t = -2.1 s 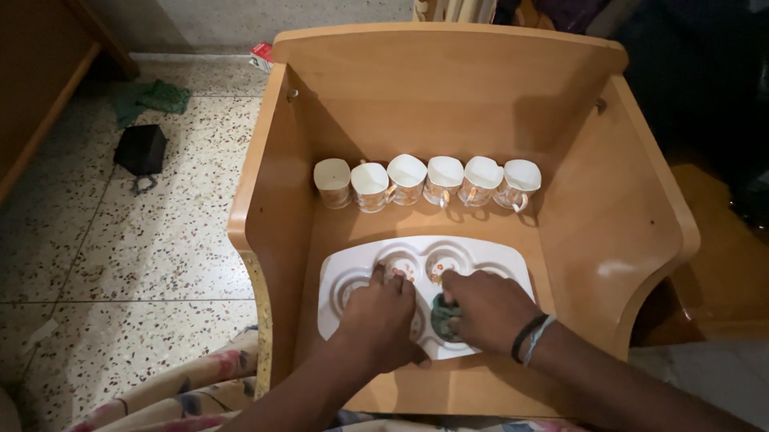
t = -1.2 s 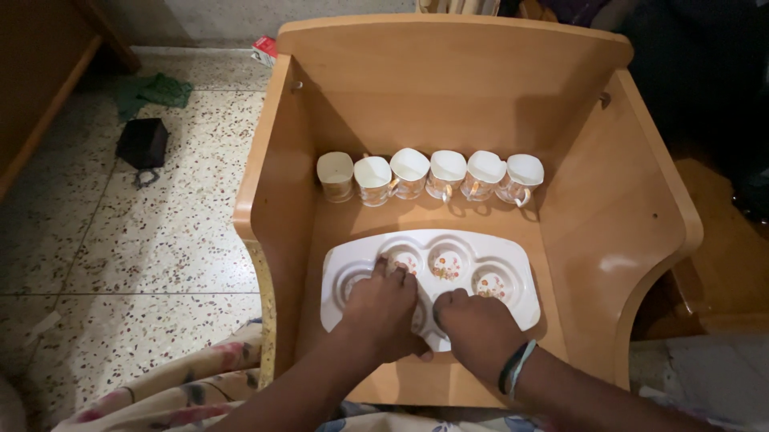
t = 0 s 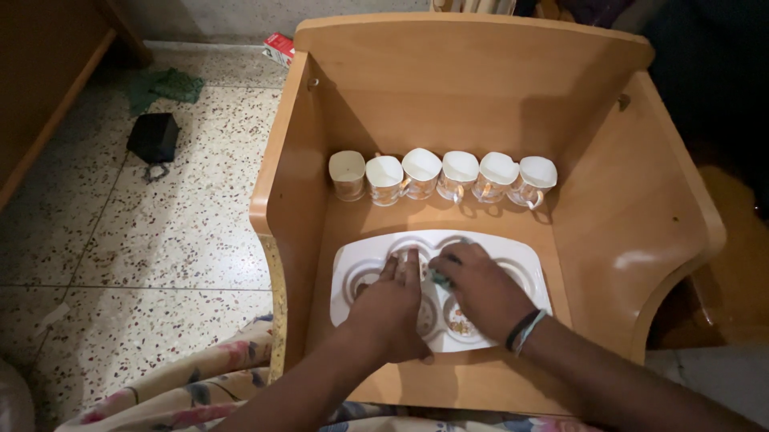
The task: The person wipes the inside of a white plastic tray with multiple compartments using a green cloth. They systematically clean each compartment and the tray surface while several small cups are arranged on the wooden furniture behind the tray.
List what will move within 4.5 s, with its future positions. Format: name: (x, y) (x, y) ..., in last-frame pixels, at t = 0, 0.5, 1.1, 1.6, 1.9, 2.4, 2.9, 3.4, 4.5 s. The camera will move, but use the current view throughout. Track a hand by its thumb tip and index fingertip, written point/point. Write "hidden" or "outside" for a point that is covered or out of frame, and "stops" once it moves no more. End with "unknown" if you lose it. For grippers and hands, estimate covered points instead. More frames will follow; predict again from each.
small green cloth: (439, 275) (460, 237) (489, 237) (511, 237) (512, 257) (530, 284) (505, 325) (482, 334) (452, 337)
left hand: (425, 365)/(409, 252) (422, 362)/(416, 278) (425, 362)/(418, 273) (423, 363)/(416, 273) (421, 360)/(415, 272) (421, 363)/(415, 275) (425, 360)/(415, 273) (413, 354)/(413, 273) (423, 360)/(415, 270)
right hand: (454, 287)/(433, 269) (468, 250)/(457, 228) (515, 243)/(521, 232) (523, 241)/(511, 229) (520, 258)/(515, 247) (539, 291)/(536, 277) (508, 330)/(500, 306) (498, 342)/(476, 326) (466, 350)/(455, 332)

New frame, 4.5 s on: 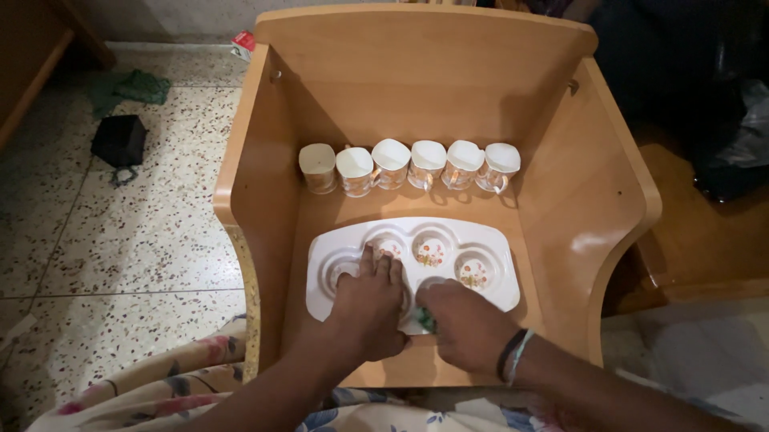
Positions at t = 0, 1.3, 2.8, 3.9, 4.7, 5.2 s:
small green cloth: (427, 319) (416, 275) (385, 292) (388, 299) (411, 334) (448, 324)
left hand: (401, 344)/(390, 259) (371, 329)/(390, 249) (364, 289)/(390, 249) (363, 293)/(385, 247) (370, 321)/(386, 267) (371, 332)/(382, 277)
right hand: (440, 330)/(429, 314) (435, 288)/(414, 272) (397, 301)/(390, 284) (419, 321)/(392, 319) (429, 341)/(409, 329) (457, 336)/(452, 326)

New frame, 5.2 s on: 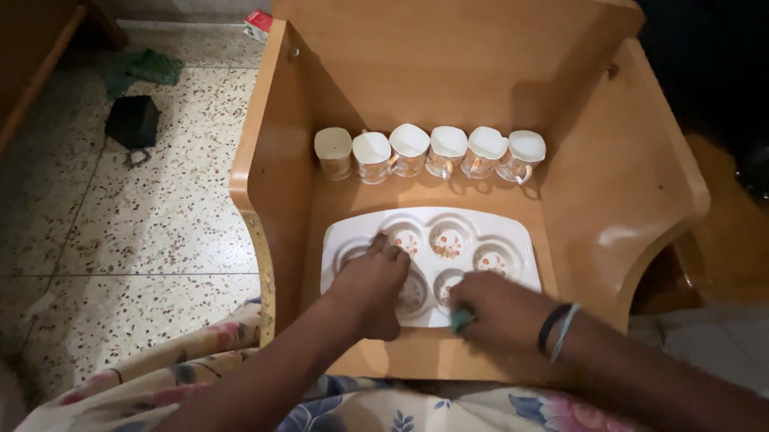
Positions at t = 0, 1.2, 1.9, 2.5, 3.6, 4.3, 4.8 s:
small green cloth: (461, 319) (502, 301) (447, 317) (426, 307) (372, 288) (354, 305) (367, 277)
left hand: (382, 324)/(394, 269) (378, 317)/(391, 266) (378, 319)/(390, 268) (375, 321)/(394, 269) (351, 256)/(364, 222) (361, 254)/(356, 208) (385, 211)/(354, 199)
right hand: (470, 332)/(465, 321) (512, 298)/(503, 289) (466, 329)/(448, 310) (438, 315)/(427, 301) (390, 293)/(363, 281) (354, 308)/(346, 295) (348, 289)/(332, 269)

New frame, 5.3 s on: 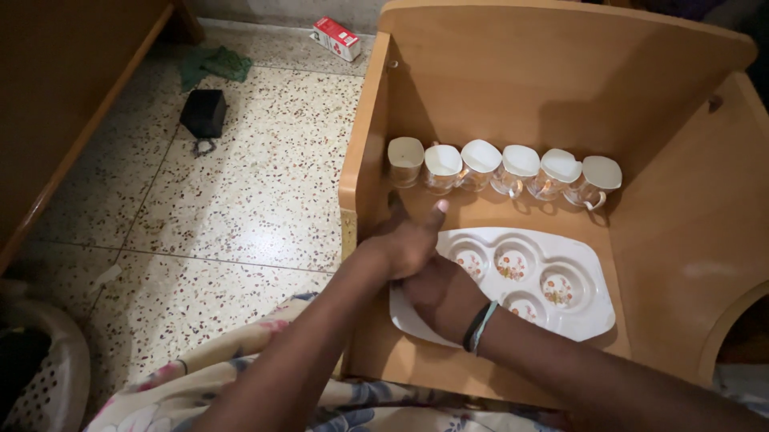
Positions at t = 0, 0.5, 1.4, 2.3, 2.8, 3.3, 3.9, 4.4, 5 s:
small green cloth: (435, 266) (447, 244) (534, 243) (589, 298) (585, 319) (545, 360) (510, 349) (465, 360) (438, 329)
white plastic compartment tray: (500, 287) (500, 289) (492, 293) (485, 297) (481, 296) (486, 296) (488, 294) (491, 292) (495, 292)
left hand: (449, 206)/(405, 206) (426, 261)/(396, 203) (471, 343)/(476, 247) (466, 353)/(461, 266) (466, 355)/(462, 267) (465, 355)/(462, 266) (459, 347)/(459, 282) (435, 278)/(464, 266) (445, 257)/(433, 239)
right hand: (408, 290)/(402, 279) (462, 256)/(450, 236) (548, 261)/(549, 249) (607, 319)/(601, 313) (609, 341)/(594, 316) (567, 376)/(541, 337) (527, 355)/(510, 332) (485, 383)/(458, 359) (456, 345)/(428, 323)

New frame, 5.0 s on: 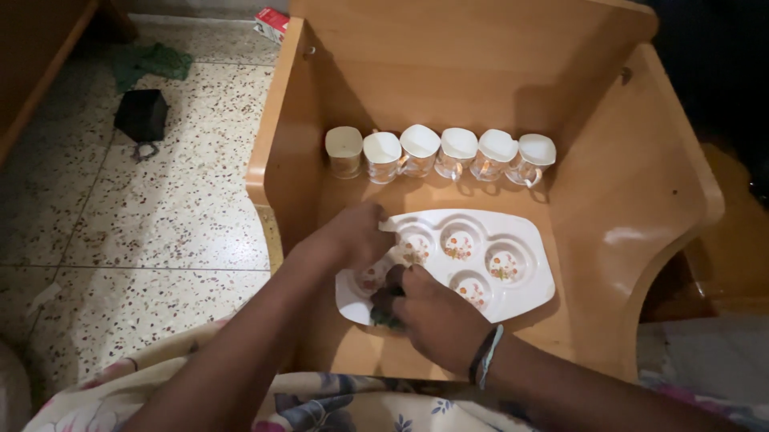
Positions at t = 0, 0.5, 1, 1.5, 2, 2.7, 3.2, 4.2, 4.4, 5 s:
small green cloth: (384, 307) (345, 319) (376, 225) (372, 230) (404, 225) (486, 211) (524, 245) (508, 311) (522, 290) (480, 325)
left hand: (393, 239)/(383, 222) (399, 216)/(377, 243) (372, 175)/(382, 218) (372, 171)/(375, 215) (391, 229)/(390, 203) (407, 336)/(406, 227) (402, 336)/(407, 223) (403, 342)/(407, 223) stops
right hand: (402, 321)/(375, 303) (367, 336)/(344, 325) (381, 239)/(376, 234) (377, 243)/(376, 241) (416, 228)/(404, 217) (494, 210)/(494, 206) (533, 238)/(532, 230) (523, 331)/(510, 301) (537, 295)/(527, 281) (501, 338)/(481, 319)

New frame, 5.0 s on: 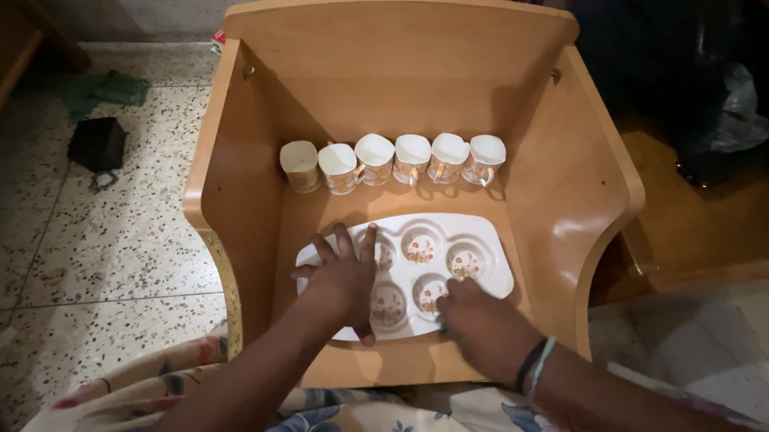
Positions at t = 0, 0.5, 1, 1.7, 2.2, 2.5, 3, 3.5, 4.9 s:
small green cloth: (443, 322) (414, 326) (394, 333) (353, 341) (329, 341) (316, 324) (323, 335) (368, 338) (452, 271)
left hand: (369, 345)/(369, 227) (370, 343)/(368, 227) (360, 338)/(369, 229) (347, 293)/(370, 225) (379, 235)/(366, 223) (393, 238)/(367, 233) (392, 243)/(360, 230) (389, 257)/(359, 232) (349, 356)/(366, 250)
right hand: (463, 332)/(444, 315) (429, 334)/(411, 313) (413, 339)/(390, 319) (371, 340)/(350, 328) (345, 342)/(325, 330) (338, 342)/(322, 331) (341, 364)/(328, 342) (396, 362)/(368, 344) (470, 275)/(446, 255)

